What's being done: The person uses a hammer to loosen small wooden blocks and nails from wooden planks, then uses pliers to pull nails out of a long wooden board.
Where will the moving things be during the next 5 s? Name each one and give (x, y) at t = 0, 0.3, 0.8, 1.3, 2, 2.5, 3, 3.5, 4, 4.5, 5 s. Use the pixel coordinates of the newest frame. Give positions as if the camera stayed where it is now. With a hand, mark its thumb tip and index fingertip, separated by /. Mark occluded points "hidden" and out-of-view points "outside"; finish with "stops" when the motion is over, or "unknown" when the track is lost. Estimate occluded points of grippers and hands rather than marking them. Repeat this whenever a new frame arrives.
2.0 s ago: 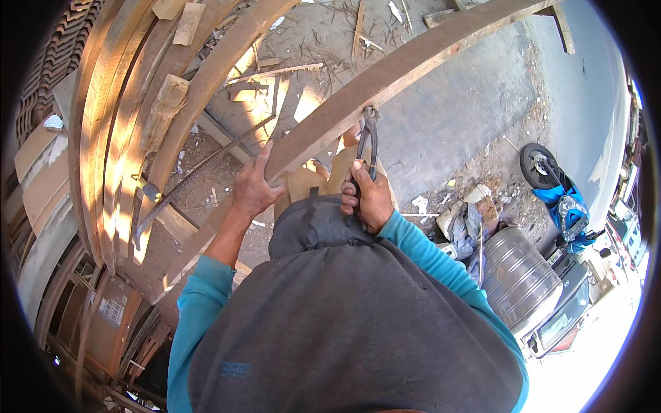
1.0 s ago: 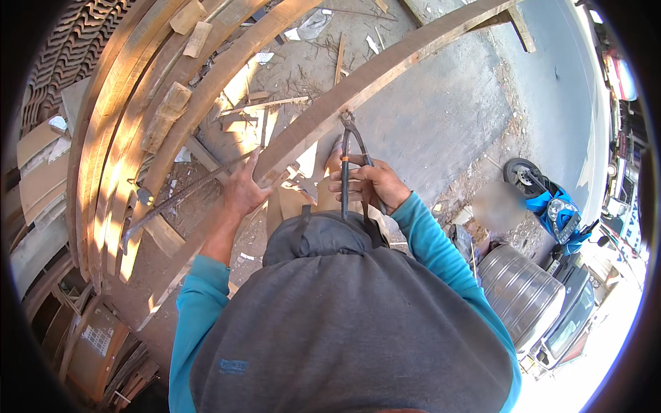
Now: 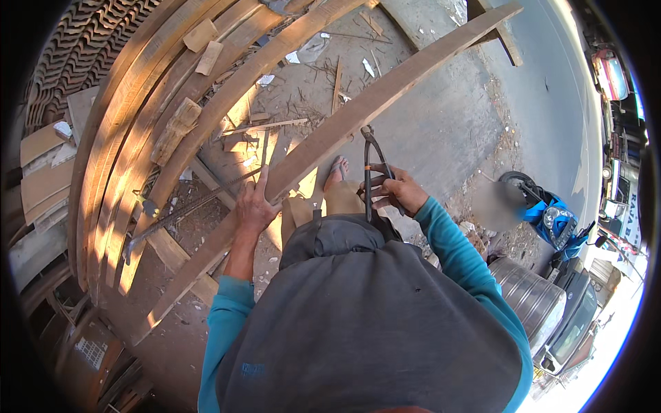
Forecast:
long wooden board: (318, 146) (316, 149) (330, 136) (336, 122) (324, 133) (327, 132) (313, 133) (295, 141) (276, 159) (273, 180) (276, 180)
black long-handled pliers: (375, 167) (364, 171) (371, 174) (353, 162) (343, 164) (356, 164) (346, 170) (366, 193) (326, 201) (306, 211) (307, 209)
left hand: (282, 200)/(265, 166) (286, 201)/(267, 166) (287, 204)/(265, 171) (279, 203)/(263, 165) (280, 195)/(268, 161) (282, 197)/(268, 163) (273, 195)/(265, 156) (267, 190)/(251, 158) (237, 219)/(229, 196) (238, 217)/(233, 198) (242, 218)/(236, 199)
right hand: (385, 188)/(368, 167) (382, 192)/(359, 174) (386, 180)/(364, 173) (344, 177)/(340, 188) (340, 170)/(333, 171) (346, 170)/(342, 177) (342, 179)/(340, 171) (364, 206)/(361, 194) (336, 223)/(325, 209) (315, 228)/(311, 224) (312, 230)/(314, 220)

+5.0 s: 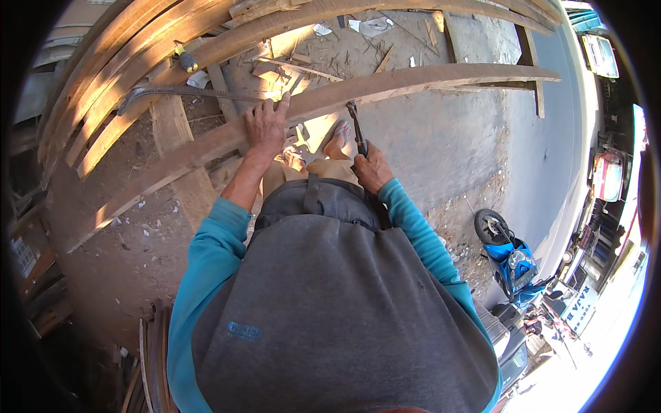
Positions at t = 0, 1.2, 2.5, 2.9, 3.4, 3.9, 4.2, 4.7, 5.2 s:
long wooden board: (339, 96) (348, 92) (338, 94) (334, 90) (343, 81) (339, 83) (352, 73) (309, 91) (312, 91)
black long-handled pliers: (358, 134) (393, 129) (358, 134) (320, 128) (324, 119) (329, 117) (322, 117) (393, 139) (341, 141)
left hand: (279, 119)/(288, 95) (279, 124)/(286, 94) (281, 128)/(285, 94) (275, 125)/(279, 92) (264, 120)/(274, 86) (264, 122)/(271, 87) (274, 109)/(271, 91) (234, 138)/(227, 112) (230, 137)/(224, 115)
right hand: (355, 156)/(357, 149) (412, 143)/(405, 124) (347, 143)/(341, 153) (312, 128)/(302, 135) (308, 131)/(305, 133) (313, 127)/(305, 138) (312, 132)/(318, 130) (391, 144)/(384, 133) (351, 162)/(336, 146)

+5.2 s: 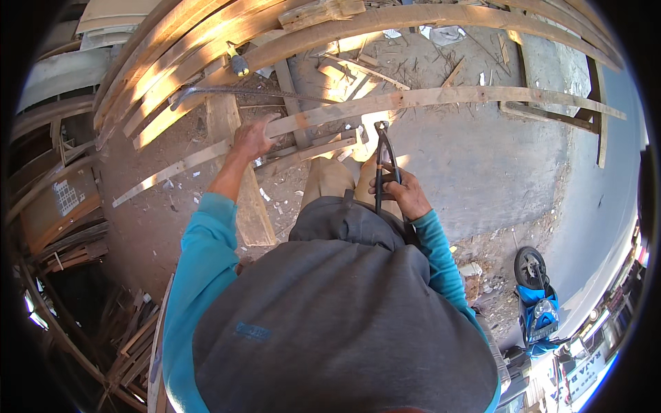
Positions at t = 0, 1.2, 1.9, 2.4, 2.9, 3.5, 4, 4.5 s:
long wooden board: (367, 104) (351, 120) (351, 118) (353, 119) (355, 117) (354, 119) (353, 119) (360, 117)
black long-handled pliers: (385, 163) (320, 181) (317, 179) (332, 171) (333, 166) (328, 182) (326, 182) (323, 179)
right hand: (390, 187)/(381, 167) (325, 199)/(312, 183) (312, 189)/(307, 185) (321, 188)/(333, 188) (331, 188)/(345, 182) (328, 195)/(326, 182) (325, 193)/(324, 181) (324, 187)/(319, 188)

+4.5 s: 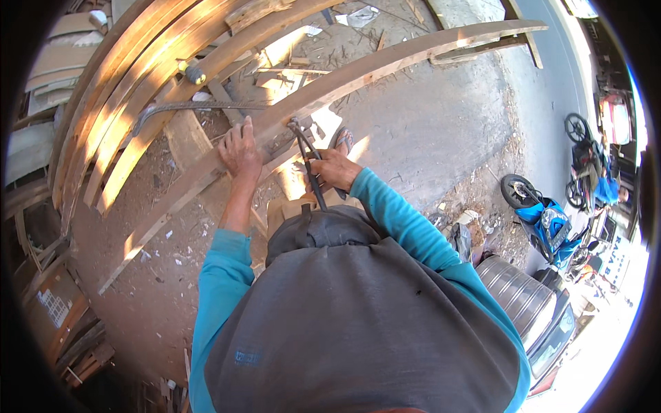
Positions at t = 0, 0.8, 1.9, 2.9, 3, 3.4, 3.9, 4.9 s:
long wooden board: (322, 93) (353, 99) (354, 99) (343, 94) (336, 96) (336, 94) (326, 107) (329, 112)
black long-handled pliers: (310, 158) (376, 142) (361, 145) (376, 108) (390, 95) (365, 140) (300, 180) (310, 184)
left hand: (252, 143)/(249, 119) (311, 133)/(310, 105) (264, 172)/(265, 135) (260, 164)/(261, 134) (265, 163)/(262, 136) (263, 161)/(260, 134) (264, 161)/(257, 138) (261, 166)/(263, 140)
right hand: (314, 164)/(308, 171) (385, 151)/(374, 149) (353, 154)/(354, 165) (369, 122)/(375, 126) (375, 108)/(373, 112) (363, 154)/(363, 159) (315, 194)/(304, 187) (309, 187)/(320, 197)

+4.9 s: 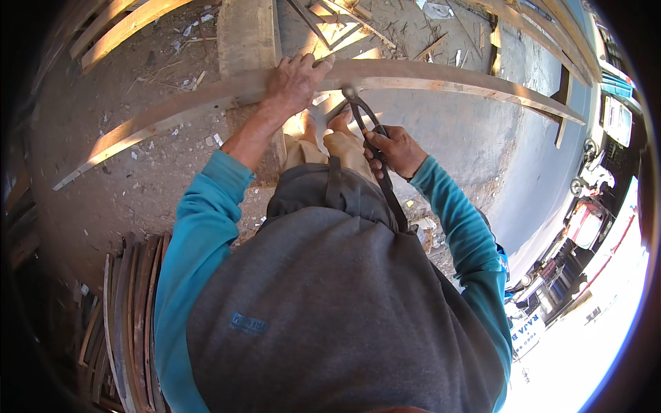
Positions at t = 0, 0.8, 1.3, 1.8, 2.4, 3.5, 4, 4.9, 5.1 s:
long wooden board: (413, 75) (412, 73) (410, 75) (397, 79) (402, 73) (385, 74) (386, 78) (380, 79) (379, 78)
black long-handled pliers: (369, 129) (361, 131) (351, 132) (346, 136) (341, 134) (330, 128) (351, 135) (353, 138) (342, 136)
left hand: (309, 84)/(330, 60) (308, 82)/(328, 57) (309, 75)/(330, 56) (190, 129)/(185, 89) (185, 113)/(185, 83) (189, 112)/(191, 84) (191, 119)/(194, 89) (187, 125)/(190, 91) (190, 124)/(192, 94)
right hand: (367, 131)/(369, 147) (371, 143)/(355, 129) (349, 136)/(334, 134) (340, 142)/(333, 149) (331, 137)/(327, 144) (319, 134)/(316, 136) (348, 151)/(349, 133) (348, 151)/(337, 150) (331, 148)/(326, 162)

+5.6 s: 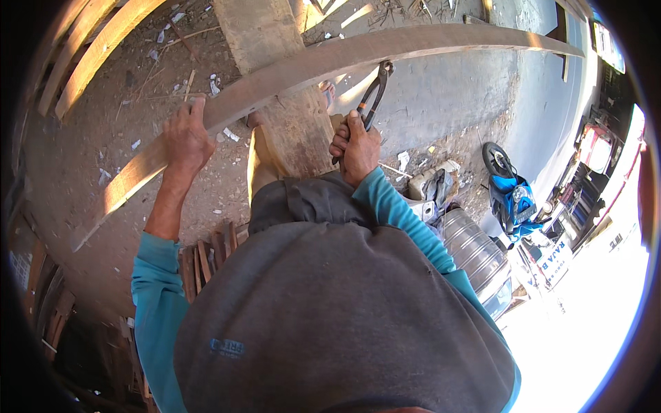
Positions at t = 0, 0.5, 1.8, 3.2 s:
black long-handled pliers: (368, 105) (389, 109) (347, 89) (410, 102)
right hand: (353, 111)/(347, 125) (392, 118)/(379, 114) (330, 89)/(318, 93) (413, 111)/(398, 104)

